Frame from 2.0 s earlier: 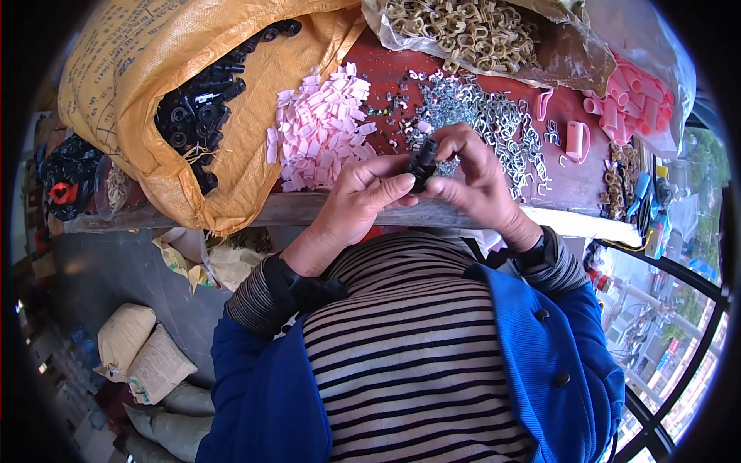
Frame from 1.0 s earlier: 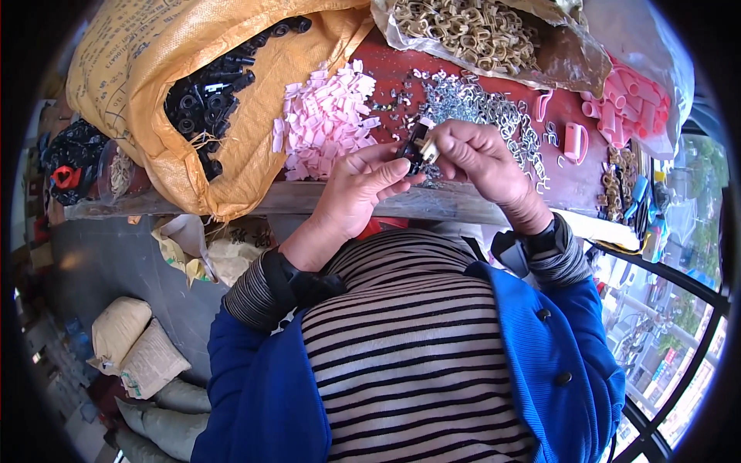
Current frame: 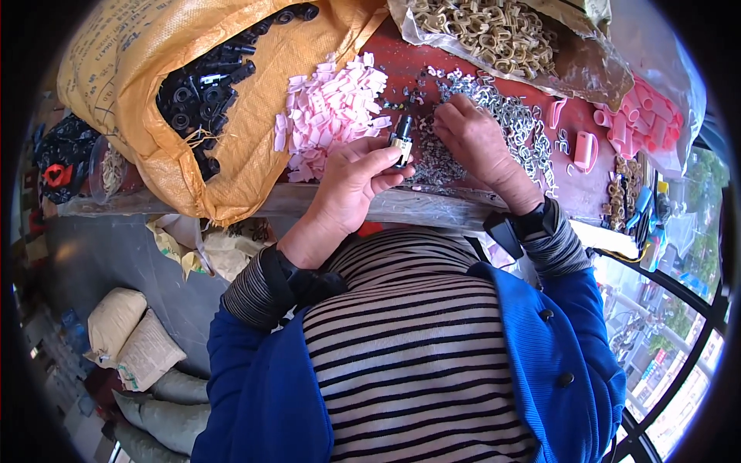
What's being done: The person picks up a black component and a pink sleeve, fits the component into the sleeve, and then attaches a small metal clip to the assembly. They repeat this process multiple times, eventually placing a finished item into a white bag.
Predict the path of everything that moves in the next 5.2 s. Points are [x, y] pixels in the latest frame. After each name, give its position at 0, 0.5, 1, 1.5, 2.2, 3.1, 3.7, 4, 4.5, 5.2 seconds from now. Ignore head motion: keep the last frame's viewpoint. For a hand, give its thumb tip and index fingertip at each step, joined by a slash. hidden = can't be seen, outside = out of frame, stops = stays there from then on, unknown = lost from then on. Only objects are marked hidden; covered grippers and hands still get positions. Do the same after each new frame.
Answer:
black plastic component: [401, 141] [411, 151] [433, 164] [442, 169] [418, 183] [430, 191] [458, 203] hidden hidden hidden
beige plastic clip: [402, 150] [412, 161] [430, 167] [434, 176] [425, 186] hidden hidden hidden hidden hidden
pink sleeve with loop: [585, 150] [585, 150] [585, 150] [583, 145] [466, 191] [459, 213] [478, 219] [498, 222] [497, 231] [518, 256]
left hand: [391, 148]/[402, 145] [400, 162]/[409, 153] [414, 167]/[425, 161] [427, 168]/[438, 173] [427, 184]/[433, 176] [442, 189]/[443, 176] [467, 222]/[467, 187] [484, 223]/[481, 194] [490, 188]/[476, 149] [510, 262]/[509, 164]
right hand: [442, 127]/[445, 117] [448, 169]/[447, 156] [432, 180]/[433, 151] [578, 139]/[595, 131] [458, 212]/[451, 170] [444, 237]/[439, 176] [467, 265]/[459, 189] [486, 255]/[482, 199] [483, 267]/[479, 209] [515, 296]/[499, 237]

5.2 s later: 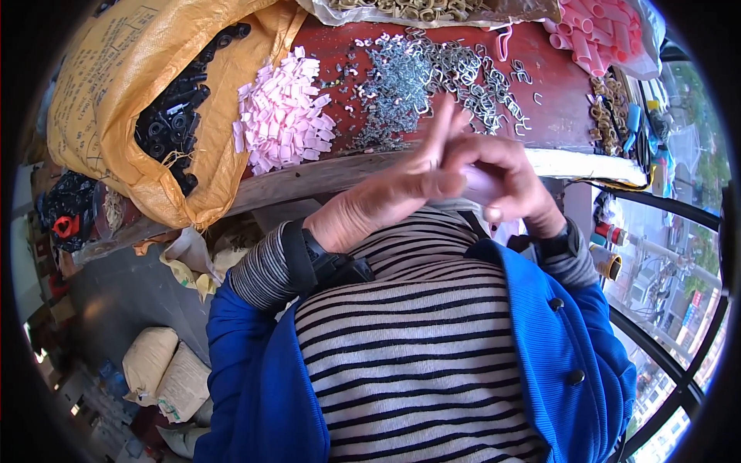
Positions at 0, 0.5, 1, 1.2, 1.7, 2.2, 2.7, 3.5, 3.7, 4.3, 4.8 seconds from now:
left hand: [444, 178]/[446, 97] [341, 123]/[336, 117] [352, 119]/[349, 119] [360, 133]/[359, 128] [354, 140]/[348, 133] [353, 140]/[348, 135] [350, 136]/[350, 134] [310, 133]/[309, 127] [317, 124]/[329, 123] [331, 120]/[341, 125] [312, 105]/[313, 110]
right hand: [484, 228]/[456, 171] [515, 234]/[504, 204] [388, 137]/[386, 133] [372, 130]/[370, 139] [365, 123]/[367, 139] [363, 132]/[363, 143] [364, 132]/[360, 142] [352, 99]/[351, 93] [339, 104]/[343, 99] [352, 126]/[348, 113] [371, 121]/[362, 111]

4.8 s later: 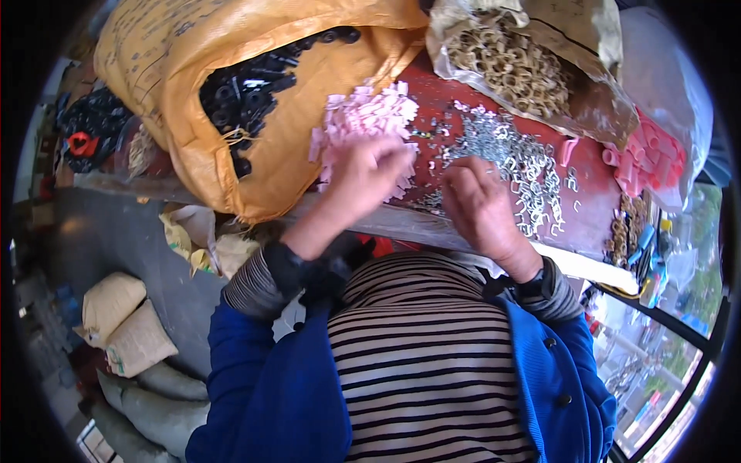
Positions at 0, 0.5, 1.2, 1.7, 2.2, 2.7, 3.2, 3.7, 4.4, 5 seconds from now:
black plastic component: hidden [284, 74] [410, 186] [433, 173] [435, 189] [445, 196] [440, 191] [445, 186] [441, 182] [440, 179]
small metal clip: hidden hidden hidden hidden hidden hidden hidden [508, 179] [450, 196] [452, 191]
left hand: [399, 149]/[396, 153] [289, 80]/[284, 67] [413, 153]/[424, 162] [421, 171]/[438, 169] [420, 187]/[434, 182] [427, 199]/[441, 198] [421, 192]/[435, 192] [423, 190]/[434, 188] [417, 184]/[432, 178] [419, 186]/[431, 175]
right hand: [451, 190]/[449, 179] [483, 176]/[485, 170] [429, 195]/[427, 183] [445, 193]/[444, 181] [445, 205]/[445, 194] [451, 208]/[456, 197] [519, 169]/[520, 159] [507, 184]/[504, 187] [459, 208]/[461, 199] [456, 196]/[461, 195]

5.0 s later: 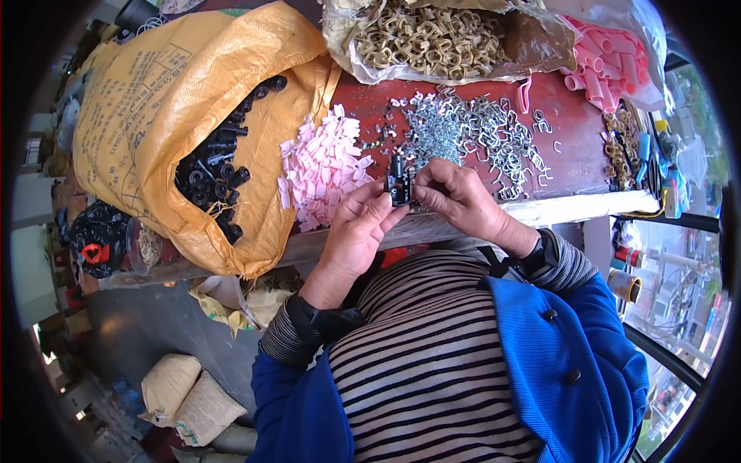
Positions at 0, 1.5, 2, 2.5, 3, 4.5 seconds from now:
black plastic component: [398, 182] [409, 196] [391, 190] [379, 177] [391, 169] [418, 195]
beige plastic clip: hidden hidden hidden [458, 90] [509, 129] [421, 204]
beige plastic clip: hidden hidden hidden [446, 97] [498, 138] [486, 133]
left hand: [380, 196]/[389, 181] [396, 212]/[408, 198] [379, 204]/[391, 192] [372, 193]/[383, 183] [382, 184]/[391, 175] [407, 202]/[418, 195]
right hand: [418, 192]/[425, 188] [422, 209]/[428, 199] [435, 71]/[431, 62] [459, 93]/[460, 98] [512, 132]/[514, 137] [421, 187]/[419, 176]

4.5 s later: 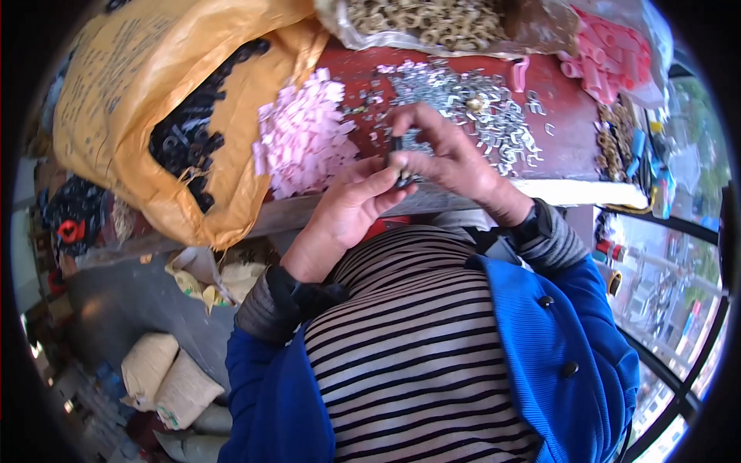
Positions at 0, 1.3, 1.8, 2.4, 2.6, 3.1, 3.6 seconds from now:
black plastic component: [399, 162] [313, 173] [332, 156] [392, 147] [397, 170] [377, 159] [364, 157]
beige plastic clip: [402, 172] [316, 180] hidden hidden hidden hidden [358, 165]
left hand: [387, 169]/[399, 163] [308, 182]/[319, 174] [336, 163]/[336, 149] [384, 149]/[389, 147] [387, 154]/[399, 153] [357, 164]/[377, 164] [351, 159]/[365, 150]
right hand: [403, 153]/[402, 142] [374, 133]/[359, 125] [355, 167]/[348, 151] [392, 143]/[397, 135] [397, 158]/[399, 139] [407, 184]/[402, 152] [553, 64]/[554, 53]

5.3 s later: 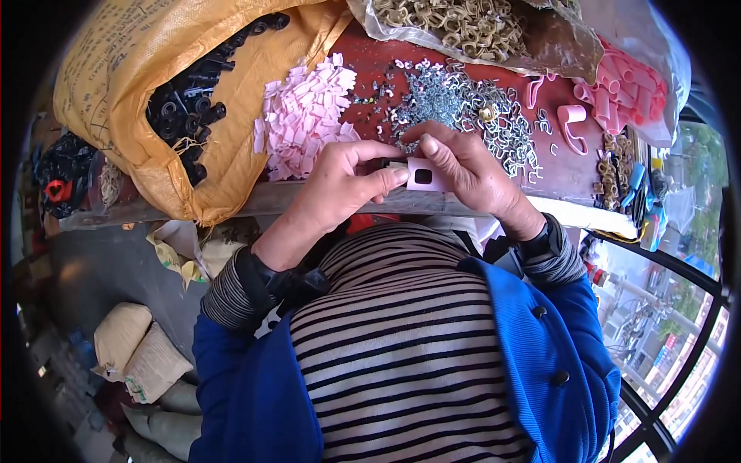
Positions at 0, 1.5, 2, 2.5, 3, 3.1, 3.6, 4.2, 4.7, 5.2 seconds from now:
black plastic component: hidden hidden hidden hidden hidden hidden hidden hidden [209, 102] [389, 125]
left hand: [403, 174]/[408, 160] [432, 180]/[433, 151] [406, 165]/[409, 148] [395, 161]/[402, 168] [387, 150]/[392, 175] [394, 149]/[393, 176] [417, 160]/[411, 196] [224, 118]/[227, 106] [219, 104]/[217, 96] [364, 107]/[381, 112]
right hand: [426, 142]/[409, 145] [531, 264]/[533, 240] [475, 154]/[478, 145] [413, 186]/[423, 170] [429, 193]/[436, 177] [434, 193]/[441, 177] [439, 184]/[438, 174] [436, 135]/[435, 123] [443, 148]/[443, 128] [416, 145]/[423, 88]

